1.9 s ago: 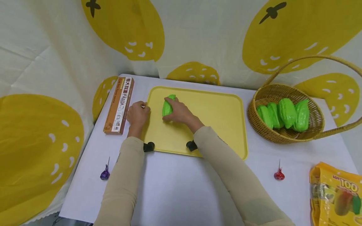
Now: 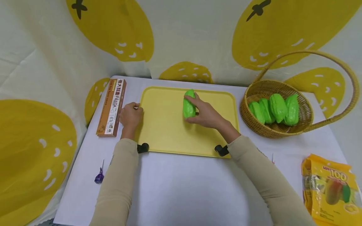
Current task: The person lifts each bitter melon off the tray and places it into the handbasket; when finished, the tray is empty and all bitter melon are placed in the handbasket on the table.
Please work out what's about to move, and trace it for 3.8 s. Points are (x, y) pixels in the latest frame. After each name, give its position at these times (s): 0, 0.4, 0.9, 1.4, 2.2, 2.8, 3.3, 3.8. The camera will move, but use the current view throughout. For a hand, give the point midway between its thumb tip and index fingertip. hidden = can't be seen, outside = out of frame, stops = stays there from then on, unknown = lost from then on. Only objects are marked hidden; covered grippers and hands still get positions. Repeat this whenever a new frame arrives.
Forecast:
green bitter melon: (189, 105) (200, 104) (214, 103) (230, 99) (257, 98) (262, 105) stops
right hand: (189, 108) (199, 107) (214, 106) (230, 102) (258, 100) (263, 106) stops

